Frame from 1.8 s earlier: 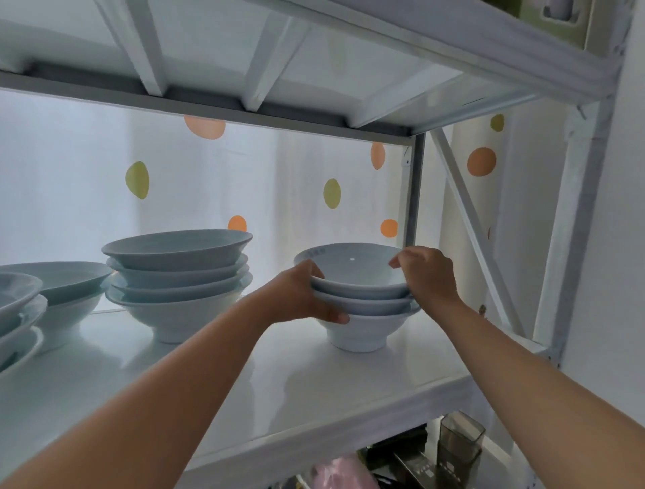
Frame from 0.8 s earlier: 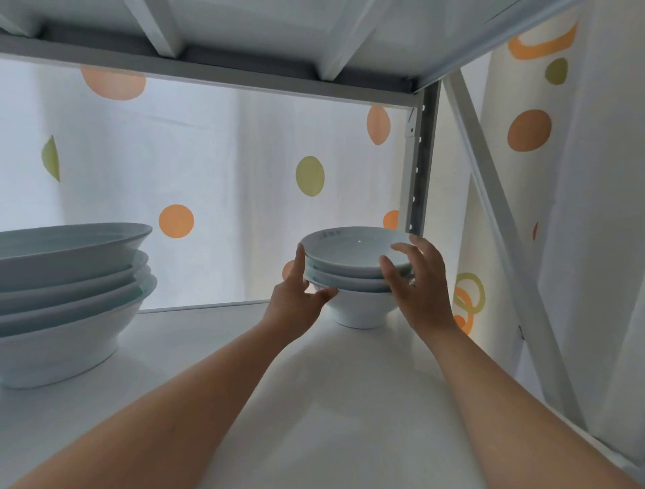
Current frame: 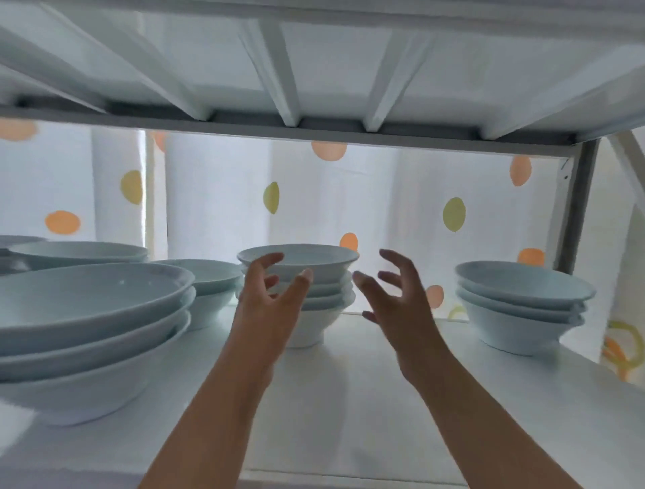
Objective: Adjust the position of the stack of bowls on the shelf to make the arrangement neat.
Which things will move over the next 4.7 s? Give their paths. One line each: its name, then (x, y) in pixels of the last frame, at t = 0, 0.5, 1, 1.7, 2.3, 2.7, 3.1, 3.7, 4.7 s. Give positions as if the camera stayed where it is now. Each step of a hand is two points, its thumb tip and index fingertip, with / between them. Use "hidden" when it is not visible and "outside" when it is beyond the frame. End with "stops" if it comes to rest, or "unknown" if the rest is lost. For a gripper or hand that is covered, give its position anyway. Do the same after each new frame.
stack of four pale blue bowls: (302, 292) (298, 291) (300, 294) (356, 292) (397, 294) (400, 293) stops
stack of three pale blue bowls: (81, 338) (81, 338) (81, 338) (81, 338) (81, 338) (81, 338) (81, 338) (149, 325) (278, 322)
left hand: (305, 266)/(288, 247) (281, 267)/(239, 246) (279, 287)/(249, 257) (351, 290)/(322, 264) (400, 294)/(363, 268) (360, 289)/(327, 259) (239, 304)/(232, 261) outside (202, 290)/(195, 273)
right hand: (354, 272)/(376, 247) (299, 292)/(341, 251) (303, 320)/(336, 276) (369, 310)/(397, 277) (417, 308)/(444, 276) (378, 305)/(427, 273) (213, 295)/(216, 296) (182, 286)/(181, 287) (338, 291)/(318, 290)

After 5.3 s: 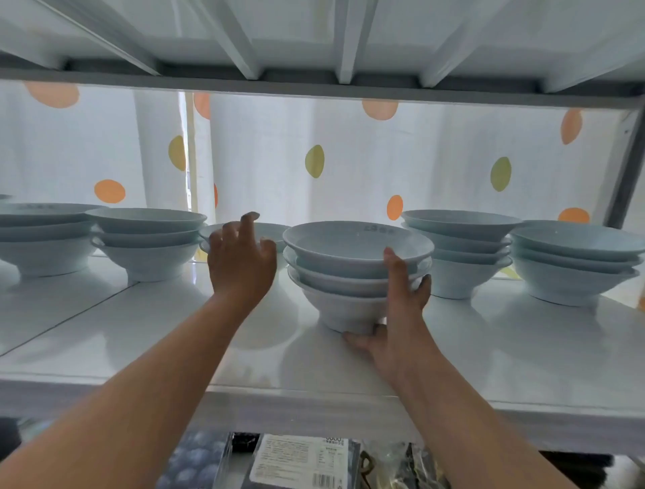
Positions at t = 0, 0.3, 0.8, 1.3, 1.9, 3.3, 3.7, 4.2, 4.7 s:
stack of three pale blue bowls: (357, 274) (355, 272) (357, 266) (363, 259) (362, 257) (375, 256) stops
stack of two pale blue bowls: (242, 245) (243, 246) (240, 244) (248, 248) (248, 249) (261, 249) stops
stack of three pale blue bowls: (148, 242) (148, 242) (148, 242) (148, 242) (148, 242) (148, 242) (145, 241) (132, 241) (129, 241)
stack of three pale blue bowls: (42, 238) (42, 238) (42, 238) (42, 238) (42, 238) (42, 238) (21, 233) outside outside
left hand: (262, 235)/(252, 216) (266, 267)/(258, 237) (242, 285)/(253, 259) (251, 270)/(246, 254) (254, 260)/(251, 240) (2, 209)/outside (60, 238)/(52, 218) (42, 240)/(18, 226) (33, 241)/(9, 226)
right hand: (387, 252)/(409, 262) (362, 248)/(408, 265) (358, 238)/(393, 252) (360, 233)/(388, 248) (358, 229)/(386, 245) (151, 212)/(183, 226) (162, 213)/(186, 222) (160, 220)/(167, 225) (159, 220)/(168, 226)

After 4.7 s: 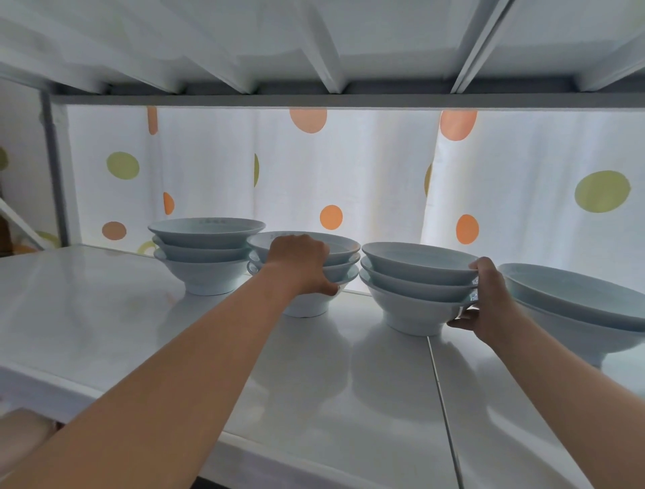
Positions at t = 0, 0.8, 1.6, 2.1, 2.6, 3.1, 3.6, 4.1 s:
stack of two pale blue bowls: (574, 311) (574, 311) (564, 310) (535, 307) (555, 308) (561, 310) (553, 310) (549, 306)
stack of three pale blue bowls: (303, 272) (310, 275) (517, 293) stops
left hand: (338, 283)/(317, 265) (342, 288)/(319, 253) (628, 340)/(605, 309) (595, 330)/(572, 312) (612, 330)/(591, 322) (622, 334)/(593, 325) (609, 335)/(587, 323) (603, 332)/(572, 318)
right hand: (469, 267)/(460, 271) (475, 255)/(465, 271) outside (631, 305)/(630, 285) outside outside outside outside

